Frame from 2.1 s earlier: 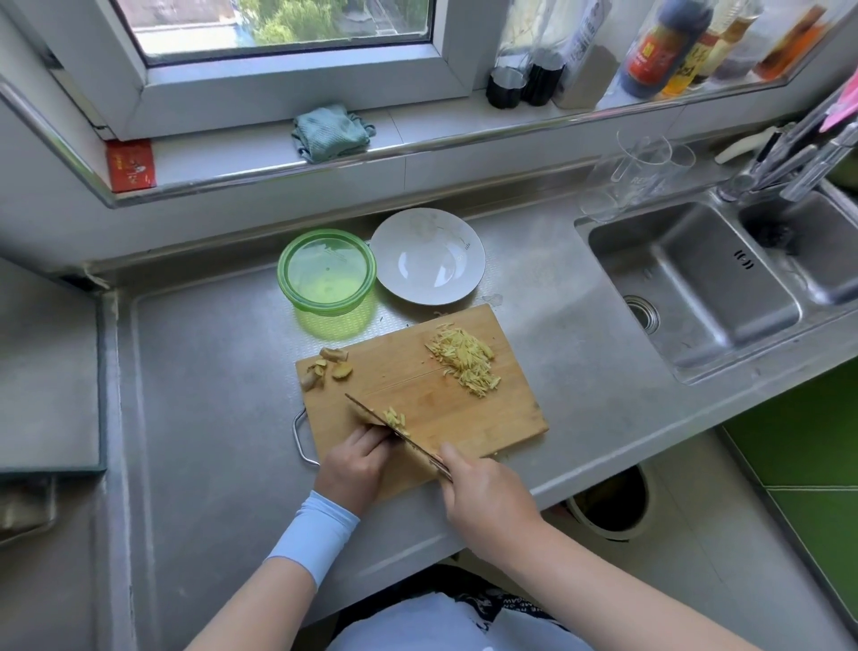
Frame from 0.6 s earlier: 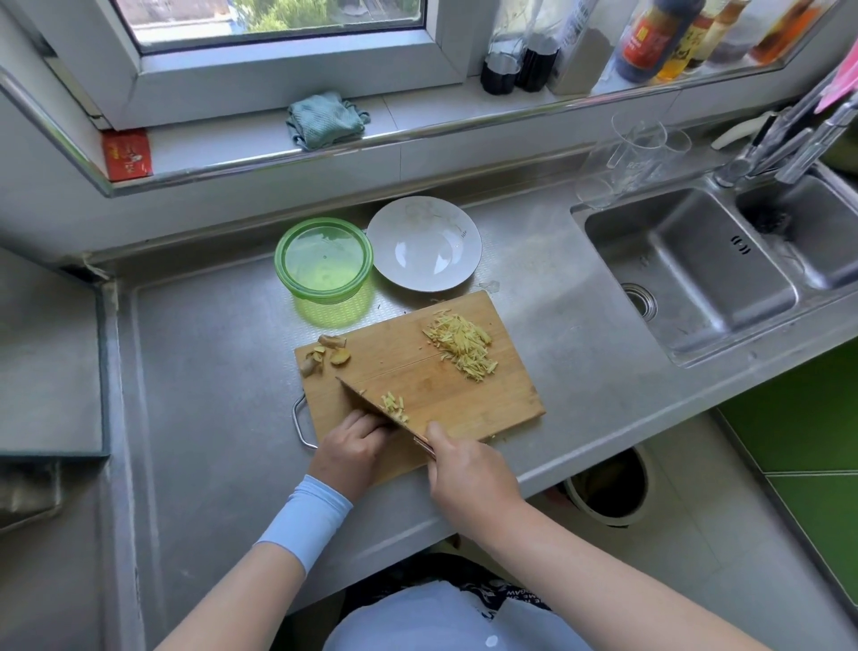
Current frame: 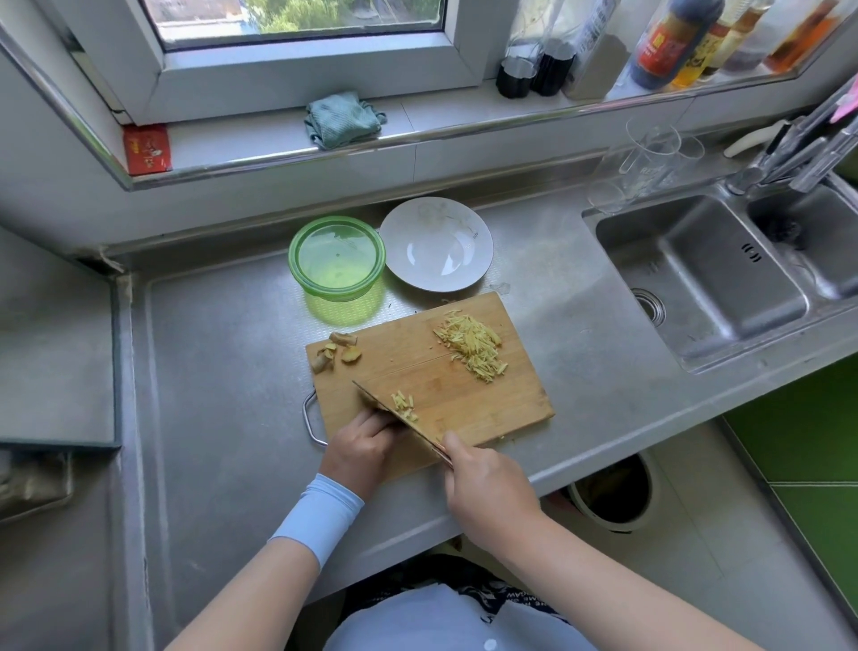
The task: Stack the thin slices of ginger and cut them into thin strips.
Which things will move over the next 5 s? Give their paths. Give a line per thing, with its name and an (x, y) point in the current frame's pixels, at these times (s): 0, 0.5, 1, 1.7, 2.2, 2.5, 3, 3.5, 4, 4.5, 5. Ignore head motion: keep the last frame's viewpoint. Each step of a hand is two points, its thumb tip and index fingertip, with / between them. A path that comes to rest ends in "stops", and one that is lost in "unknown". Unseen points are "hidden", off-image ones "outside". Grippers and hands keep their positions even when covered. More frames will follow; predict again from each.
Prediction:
steel cleaver with dark handle: (409, 425) (400, 421) (395, 419) (398, 420) (397, 420) (404, 423) (397, 417) (399, 422) (389, 417) (386, 420) (392, 425)
left hand: (393, 426)/(406, 424) (394, 426)/(400, 430) (394, 426)/(396, 433) (399, 419)/(392, 431) (398, 421)/(392, 431) (398, 421)/(395, 431) (397, 428)/(398, 430) (393, 425)/(391, 431) (388, 431)/(388, 435) stops
right hand: (450, 460)/(447, 450) (439, 457)/(441, 451) (431, 451)/(434, 445) (436, 454)/(439, 449) (433, 451)/(436, 446) (442, 457)/(442, 447) (434, 448)/(439, 446) (436, 455)/(436, 444) (427, 450)/(429, 444) (429, 452)/(429, 443) (438, 457)/(433, 446)

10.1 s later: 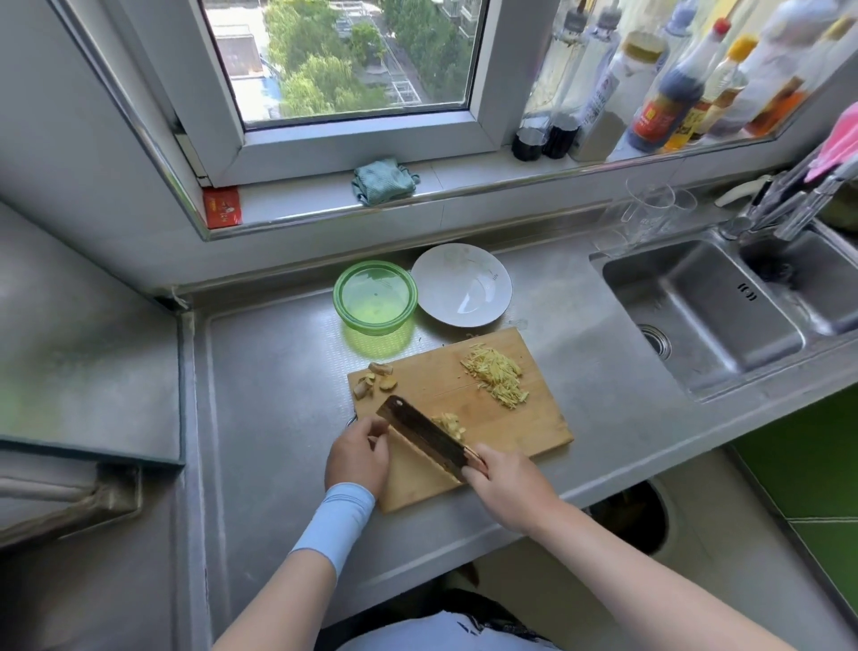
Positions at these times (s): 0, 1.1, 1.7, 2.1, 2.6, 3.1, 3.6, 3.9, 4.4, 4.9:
steel cleaver with dark handle: (432, 440) (511, 358) (486, 376) (447, 401) (490, 386) (501, 355) (459, 354) (453, 371) (406, 348) (406, 348)
small bunch of ginger strips: (449, 427) (498, 369) hidden hidden hidden hidden hidden hidden hidden hidden
yellow ginger slice: (387, 384) (387, 384) (387, 384) hidden hidden hidden (411, 407) (392, 413) (385, 415) hidden
pale ginger piece with skin: (361, 389) (361, 389) (361, 389) (361, 389) (361, 389) (361, 389) (361, 389) (361, 389) (361, 389) (390, 402)
left hand: (379, 433)/(389, 425) (410, 408)/(416, 392) (371, 425)/(378, 402) (353, 431)/(364, 407) (409, 417)/(435, 384) (405, 418)/(404, 412) (416, 405)/(418, 405) (400, 421)/(400, 418) (389, 423)/(389, 416) (389, 404)/(388, 400)
right hand: (465, 465)/(478, 478) (497, 399)/(502, 414) (489, 403)/(484, 422) (454, 428)/(449, 444) (496, 415)/(495, 430) (496, 389)/(498, 402) (470, 411)/(464, 387) (478, 431)/(459, 399) (389, 414)/(391, 408) (411, 386)/(417, 394)

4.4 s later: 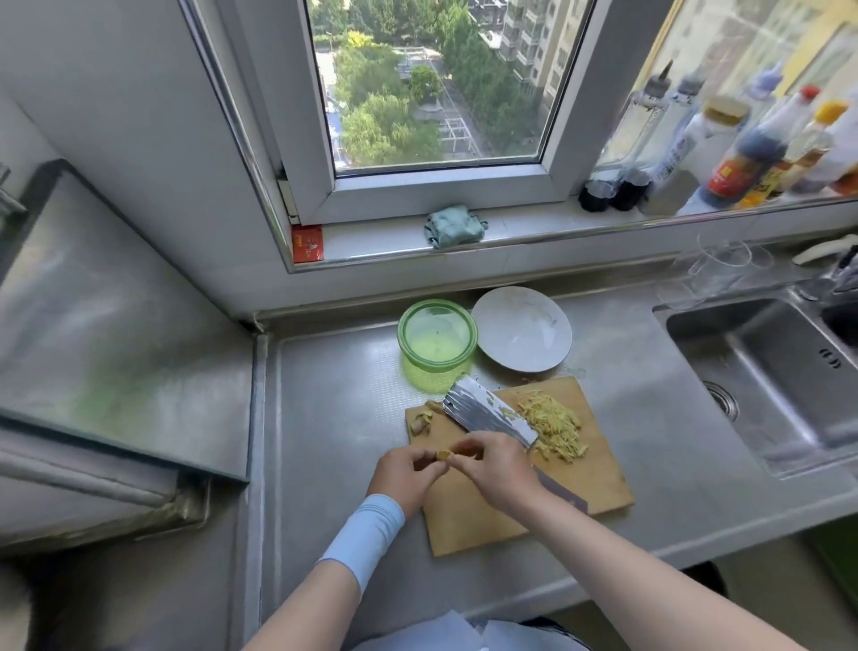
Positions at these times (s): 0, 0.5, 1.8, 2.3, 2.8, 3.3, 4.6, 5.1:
yellow ginger slice: (442, 455) hidden (459, 477) (461, 473) (461, 473) (461, 473) (477, 487) hidden
pale ginger piece with skin: (418, 425) (446, 441) (438, 477) (439, 476) (439, 476) (439, 476) (472, 498) (480, 485)
left hand: (447, 465)/(447, 457) (447, 444)/(446, 441) (441, 459)/(430, 445) (437, 451)/(438, 442) (419, 420)/(421, 415) (410, 423)/(417, 413) (465, 501)/(467, 497) (465, 498)/(481, 492)
right hand: (449, 456)/(450, 450) (470, 429)/(476, 438) (464, 464)/(459, 455) (428, 398)/(430, 388) (427, 406)/(423, 403) (433, 400)/(432, 392) (482, 485)/(478, 480) (541, 482)/(523, 435)

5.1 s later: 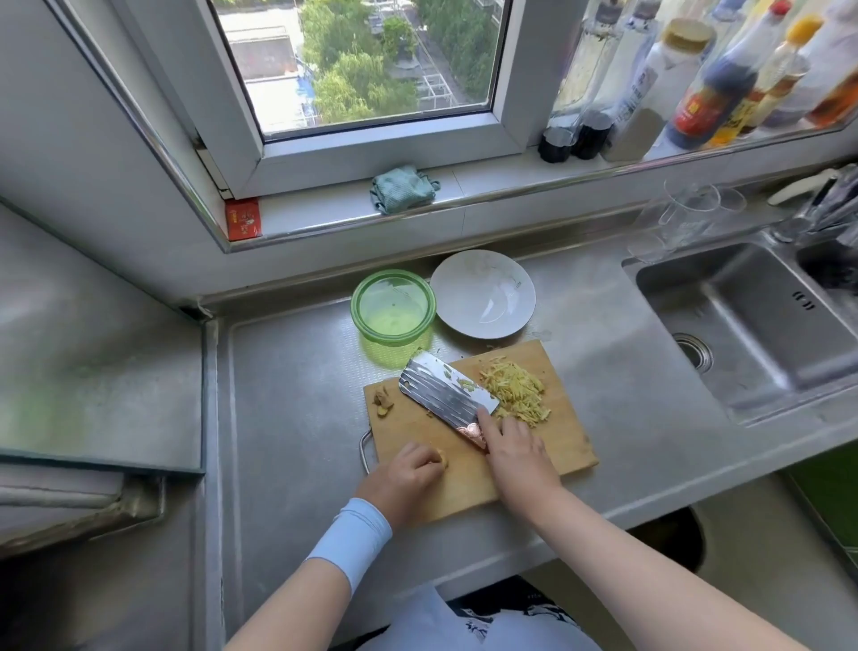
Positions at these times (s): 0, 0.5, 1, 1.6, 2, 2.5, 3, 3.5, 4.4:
steel cleaver with dark handle: (456, 405) (477, 426) (490, 443) (497, 445) (497, 445) (486, 443) (493, 446) (480, 444) (479, 448)
left hand: (426, 472)/(441, 464) (443, 468)/(450, 469) (445, 471)/(451, 472) (440, 475)/(449, 474) (441, 475)/(453, 465) (443, 470)/(452, 462) (439, 473)/(452, 465) (440, 472)/(452, 461) (443, 469)/(458, 456)
right hand: (503, 450)/(485, 404) (502, 453)/(494, 429) (516, 470)/(499, 454) (527, 467)/(497, 445) (530, 469)/(496, 446) (516, 459)/(496, 451) (531, 461)/(508, 454) (516, 459)/(497, 452) (517, 462)/(503, 457)

